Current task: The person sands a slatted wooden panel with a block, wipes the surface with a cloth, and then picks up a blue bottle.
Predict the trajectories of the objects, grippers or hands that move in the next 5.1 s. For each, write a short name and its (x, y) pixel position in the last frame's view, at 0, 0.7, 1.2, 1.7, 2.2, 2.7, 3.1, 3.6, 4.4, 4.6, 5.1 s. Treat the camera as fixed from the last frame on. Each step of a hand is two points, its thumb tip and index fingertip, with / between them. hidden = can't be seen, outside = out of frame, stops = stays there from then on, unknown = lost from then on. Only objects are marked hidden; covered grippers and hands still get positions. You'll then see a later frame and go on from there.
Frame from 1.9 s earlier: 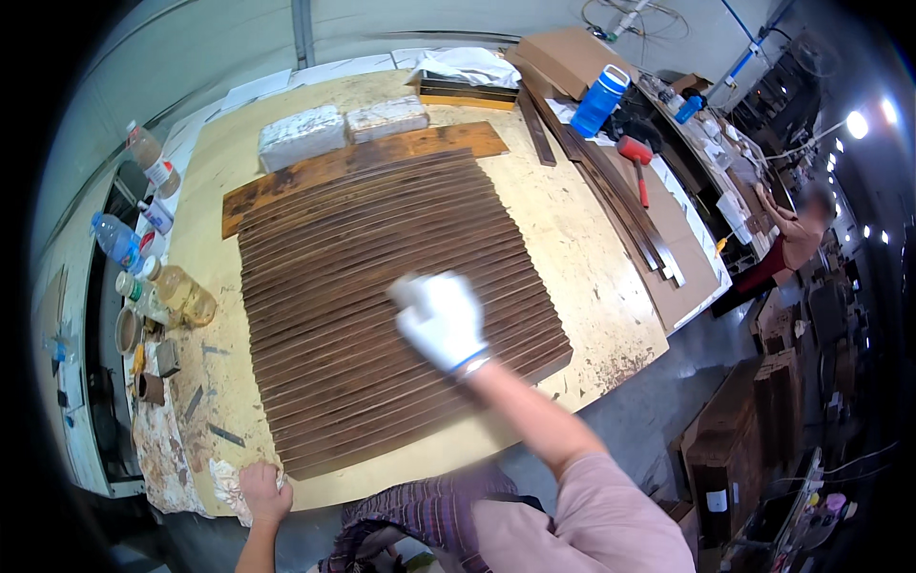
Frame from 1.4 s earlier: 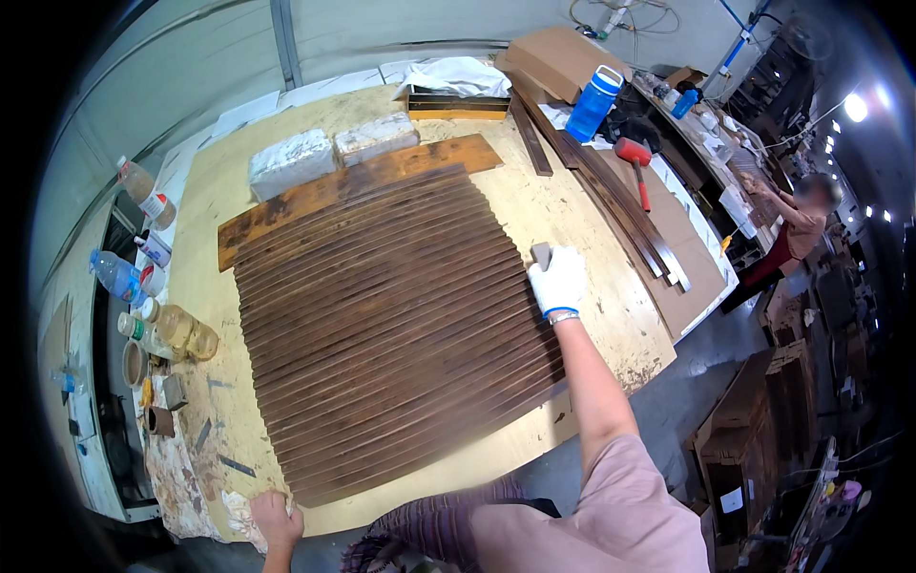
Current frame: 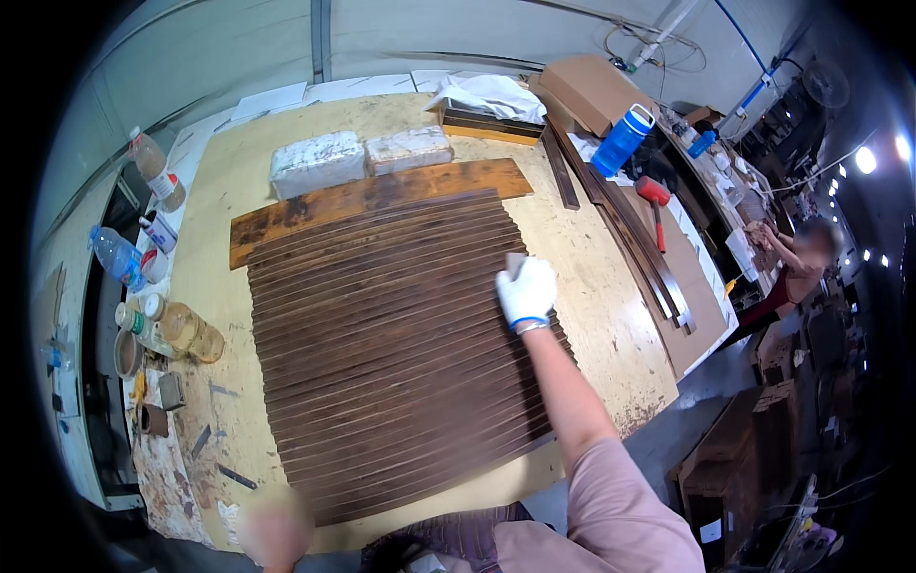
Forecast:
grey sanding block: (515, 264) (334, 279) (265, 326) (273, 324) (269, 327) (287, 350) (339, 354) (316, 408) (338, 448) (358, 385) (413, 400)
left hand: (296, 524)/(287, 514) (305, 525)/(296, 518) (308, 523)/(298, 516) (309, 523)/(299, 516) (308, 520)/(298, 516) (309, 520)/(298, 516) (308, 519)/(298, 515) (285, 507)/(274, 498) (334, 472)/(338, 437) (353, 405)/(342, 379) (397, 412)/(400, 385)
right hand: (502, 274)/(523, 270) (331, 290)/(341, 285) (274, 342)/(277, 330) (281, 341)/(280, 324) (282, 337)/(273, 319) (296, 362)/(295, 348) (345, 369)/(348, 356) (324, 419)/(312, 393) (468, 445)/(438, 406) (582, 398)/(600, 357) (556, 427)/(573, 374)

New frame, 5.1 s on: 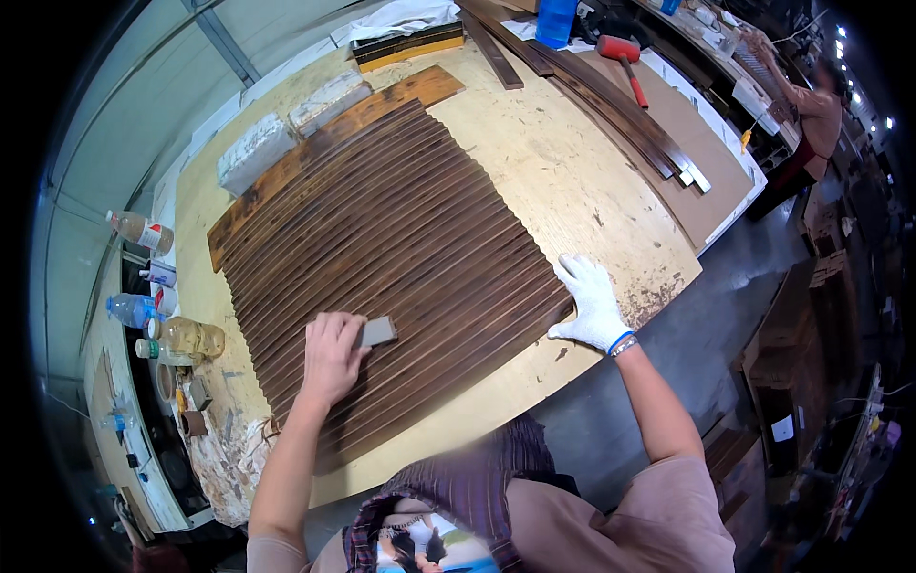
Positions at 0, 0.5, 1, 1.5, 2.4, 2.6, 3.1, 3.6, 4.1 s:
grey sanding block: (375, 331) (367, 348) (512, 248) (436, 302) (525, 280) (542, 243) (479, 306) (349, 361) (274, 409)
left hand: (364, 347)/(356, 319) (348, 362)/(360, 333) (486, 251)/(511, 232) (414, 306)/(433, 284) (518, 303)/(516, 272) (532, 266)/(536, 236) (482, 327)/(467, 301) (365, 372)/(341, 364) (284, 411)/(269, 413)
right hand: (552, 330)/(557, 265) (542, 322)/(555, 264) (536, 326)/(549, 266) (531, 335)/(545, 273) (530, 337)/(544, 274) (531, 334)/(547, 276) (531, 336)/(544, 275) (540, 331)/(555, 268) (554, 323)/(563, 264)

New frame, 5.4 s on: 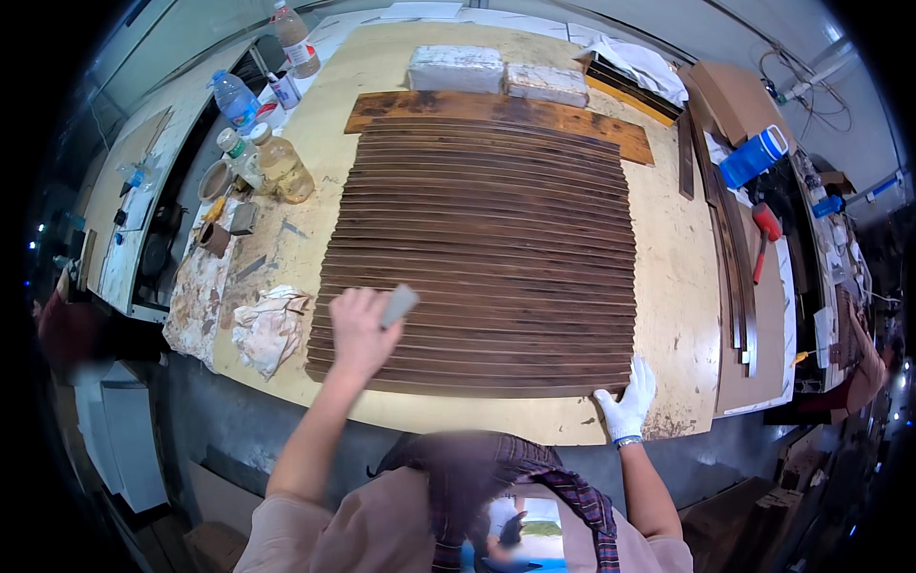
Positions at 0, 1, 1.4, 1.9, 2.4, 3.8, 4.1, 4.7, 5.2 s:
grey sanding block: (398, 305) (623, 331) (524, 331) (341, 323) (609, 353) (630, 266) (578, 214) (600, 229) (334, 215)
left hand: (397, 323)/(391, 299) (605, 329)/(626, 319) (508, 321)/(534, 318) (316, 324)/(339, 309) (594, 346)/(613, 339) (620, 281)/(625, 264) (575, 229)/(573, 212) (599, 246)/(596, 223) (345, 221)/(331, 209)
right hand: (597, 396)/(634, 359) (582, 395)/(622, 361) (582, 393)/(622, 356) (584, 392)/(625, 357) (582, 394)/(621, 355) (640, 360)/(647, 342) (656, 266)/(636, 255) (654, 237)/(620, 225) (651, 235)/(621, 225)

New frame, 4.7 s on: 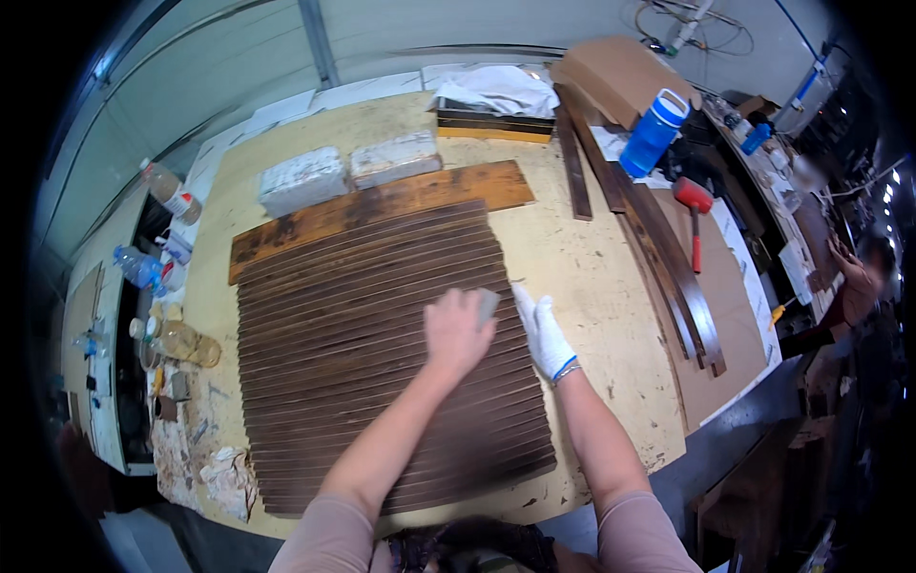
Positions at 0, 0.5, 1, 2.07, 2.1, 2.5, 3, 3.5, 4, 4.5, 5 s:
grey sanding block: (485, 305) (245, 370) (438, 351) (383, 317) (365, 310) (443, 255) (503, 276) (499, 236) (462, 196) (409, 213) (267, 248)
left hand: (490, 323)/(478, 301) (256, 373)/(241, 365) (427, 371)/(413, 347) (391, 334)/(384, 313) (381, 327)/(372, 306) (446, 279)/(446, 254) (487, 274)/(488, 249) (494, 251)/(489, 231) (472, 207)/(454, 194) (414, 222)/(397, 215) (287, 246)/(275, 256)
right hand: (547, 293)/(513, 286) (544, 290)/(515, 284) (549, 283)/(524, 282) (538, 326)/(539, 295) (536, 326)/(537, 294) (532, 324)/(532, 294) (535, 322)/(535, 295) stops

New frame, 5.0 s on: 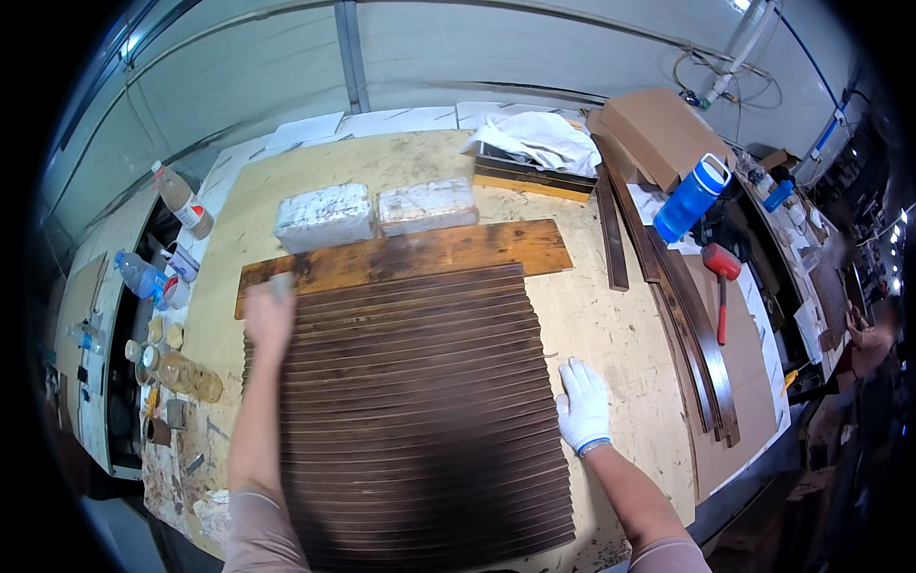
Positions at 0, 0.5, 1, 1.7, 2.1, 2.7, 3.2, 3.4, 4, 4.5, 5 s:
grey sanding block: (281, 286) (458, 288) (331, 319) (319, 303) (283, 335) (254, 351) (400, 344) (514, 325) (314, 361) (548, 317) (254, 356)
left hand: (302, 288)/(289, 295) (456, 305)/(443, 290) (323, 326)/(310, 316) (328, 309)/(315, 306) (294, 343)/(281, 338) (272, 358)/(260, 352) (396, 364)/(387, 342) (502, 343)/(500, 326) (315, 376)/(315, 350) (541, 337)/(537, 317) (266, 358)/(253, 354)

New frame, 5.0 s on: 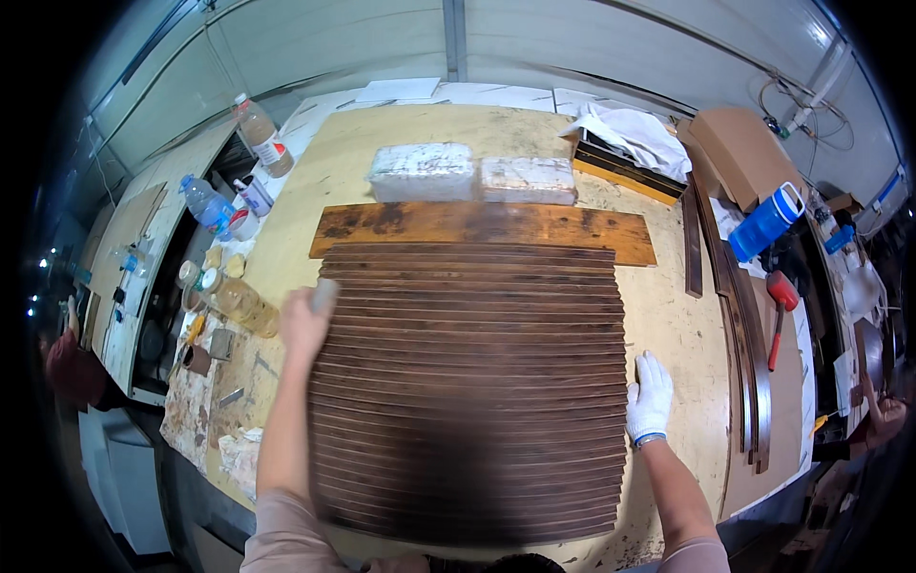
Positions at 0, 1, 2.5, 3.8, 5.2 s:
grey sanding block: (325, 295) (346, 292) (618, 259) (379, 299) (417, 305)
left hand: (338, 300)/(323, 294) (349, 302)/(334, 290) (609, 268)/(603, 259) (393, 307)/(380, 296) (396, 317)/(422, 298)

